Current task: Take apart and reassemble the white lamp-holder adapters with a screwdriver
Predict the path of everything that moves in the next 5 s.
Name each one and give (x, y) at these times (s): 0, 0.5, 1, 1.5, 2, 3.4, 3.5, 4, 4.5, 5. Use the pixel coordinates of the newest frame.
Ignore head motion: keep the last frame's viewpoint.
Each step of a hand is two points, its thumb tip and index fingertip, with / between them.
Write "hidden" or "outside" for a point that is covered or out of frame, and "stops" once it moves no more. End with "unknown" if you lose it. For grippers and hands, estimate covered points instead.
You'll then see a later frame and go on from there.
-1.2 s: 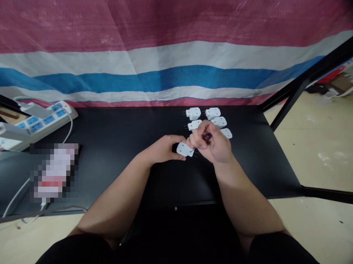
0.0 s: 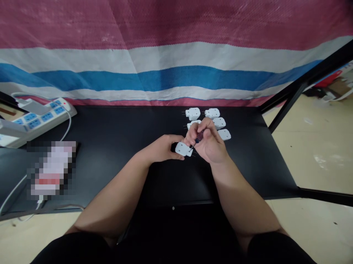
small dark-handled screwdriver: (197, 140) (198, 140) (203, 136) (204, 131) (169, 140) hidden hidden hidden hidden hidden
white adapter body: (184, 150) (184, 151) (184, 150) (168, 129) (158, 119) (178, 144) stops
white adapter cover: (184, 149) (184, 149) (184, 149) (168, 127) hidden (178, 142) stops
left hand: (185, 160)/(189, 149) (185, 160)/(189, 149) (184, 160)/(188, 148) (177, 140)/(173, 124) (165, 122)/(158, 111) (177, 151)/(175, 141) stops
right hand: (206, 129)/(200, 134) (208, 126)/(200, 135) (223, 114)/(205, 131) (217, 116)/(212, 124) (171, 147)/(170, 143) (177, 150)/(178, 141) (177, 150)/(177, 142) stops

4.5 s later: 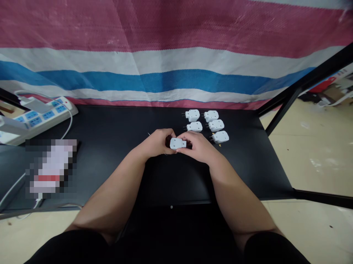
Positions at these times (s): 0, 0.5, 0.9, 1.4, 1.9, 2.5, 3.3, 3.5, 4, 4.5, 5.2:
white adapter cover: (178, 143) (178, 141) (178, 140) (175, 141) (174, 140) (171, 135) (172, 130) (171, 126) (165, 121) (174, 130) (176, 132)
left hand: (176, 152)/(175, 142) (175, 152)/(174, 143) (172, 149)/(172, 140) (173, 150)/(175, 139) (175, 148)/(180, 137) (176, 142)/(177, 133) (171, 126)/(170, 130) (170, 124)/(165, 127) (164, 122)/(160, 124) (174, 139)/(177, 130) (178, 139)/(179, 137)
right hand: (178, 150)/(177, 143) (177, 148)/(178, 143) (177, 147)/(176, 140) (175, 149)/(178, 139) (177, 147)/(178, 139) (177, 142)/(181, 138) (178, 140)/(181, 136) (178, 142)/(179, 138) (176, 145)/(177, 140) (173, 143)/(175, 137) (174, 147)/(178, 143)

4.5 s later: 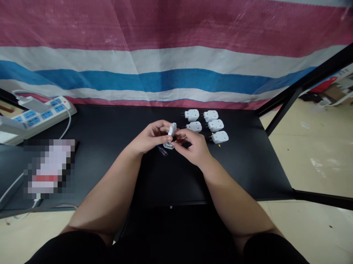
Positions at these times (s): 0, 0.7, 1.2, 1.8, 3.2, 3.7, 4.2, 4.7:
white adapter cover: (172, 131) (175, 133) (159, 124) (155, 127) hidden hidden hidden hidden
left hand: (173, 139)/(175, 130) (177, 139)/(178, 137) (165, 131)/(162, 121) (157, 133)/(160, 120) (169, 139)/(167, 134) (169, 139)/(167, 134) (168, 137)/(166, 133) (171, 132)/(170, 128)
right hand: (172, 143)/(173, 137) (172, 147)/(176, 143) (177, 142)/(180, 138) (176, 141)/(177, 136) (181, 144)/(178, 144) (181, 141)/(179, 144) (183, 137)/(178, 137) (185, 131)/(180, 132)

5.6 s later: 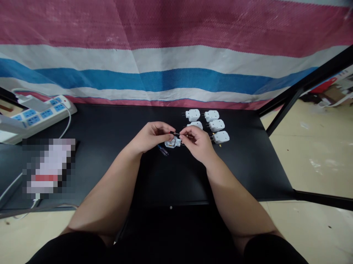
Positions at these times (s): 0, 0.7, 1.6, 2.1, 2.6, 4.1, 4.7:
left hand: (175, 138)/(175, 131) (177, 143)/(174, 135) (178, 144)/(175, 136) (178, 146)/(175, 139) (178, 147)/(175, 141) (178, 145)/(175, 138) (179, 145)/(175, 138)
right hand: (180, 136)/(180, 135) (179, 137)/(178, 138) (179, 137)/(179, 140) (179, 139)/(178, 143) (179, 141)/(178, 145) (180, 138)/(179, 141) (180, 138)/(179, 141)

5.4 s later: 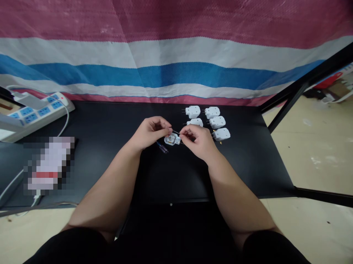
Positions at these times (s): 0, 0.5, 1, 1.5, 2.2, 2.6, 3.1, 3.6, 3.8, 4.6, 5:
white adapter body: (172, 139) (172, 139) (172, 140) (170, 139) (167, 126) (169, 124) (171, 124) stops
thin metal contact pin: (175, 132) (162, 122) hidden hidden hidden hidden hidden hidden hidden hidden hidden
thin metal contact pin: hidden hidden hidden hidden (173, 131) (176, 129) (175, 129) (178, 130) stops
left hand: (175, 132)/(170, 128) (159, 120)/(156, 120) (168, 128)/(166, 129) (171, 147)/(175, 137) (171, 131)/(173, 125) (174, 130)/(172, 128) (176, 131)/(175, 129) (178, 132)/(177, 130) (177, 132)/(177, 128) (177, 130)/(178, 128) (178, 131)/(176, 123)
right hand: (181, 136)/(181, 136) (178, 143)/(177, 141) (180, 144)/(176, 144) (178, 145)/(177, 146) (178, 137)/(179, 137) (181, 131)/(183, 129) (179, 131)/(183, 132) (178, 132)/(182, 131) (179, 131)/(182, 130) (179, 130)/(183, 131) (182, 129)/(187, 130)

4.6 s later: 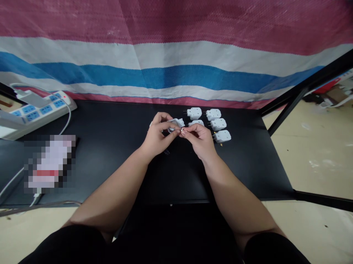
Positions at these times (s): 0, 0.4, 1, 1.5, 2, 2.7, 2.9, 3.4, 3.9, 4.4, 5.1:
white adapter body: (176, 125) (174, 127) (177, 142) stops
left hand: (179, 131)/(179, 129) (179, 132)/(178, 125) (181, 151)/(181, 136) (184, 139)/(184, 132) (182, 131)/(181, 124) (181, 133)/(178, 131) (182, 132)/(178, 132) (182, 137)/(180, 132) (183, 135)/(180, 132) (184, 134)/(181, 132) (182, 137)/(183, 137)
right hand: (181, 131)/(184, 132) (184, 130)/(189, 131) (187, 132)/(194, 131) (183, 134)/(189, 131) (178, 136)/(183, 132) (180, 133)/(181, 132) (181, 133)/(181, 135) (183, 133)/(182, 135) (183, 134)/(182, 135) (185, 134)/(183, 136) (180, 136)/(182, 140)

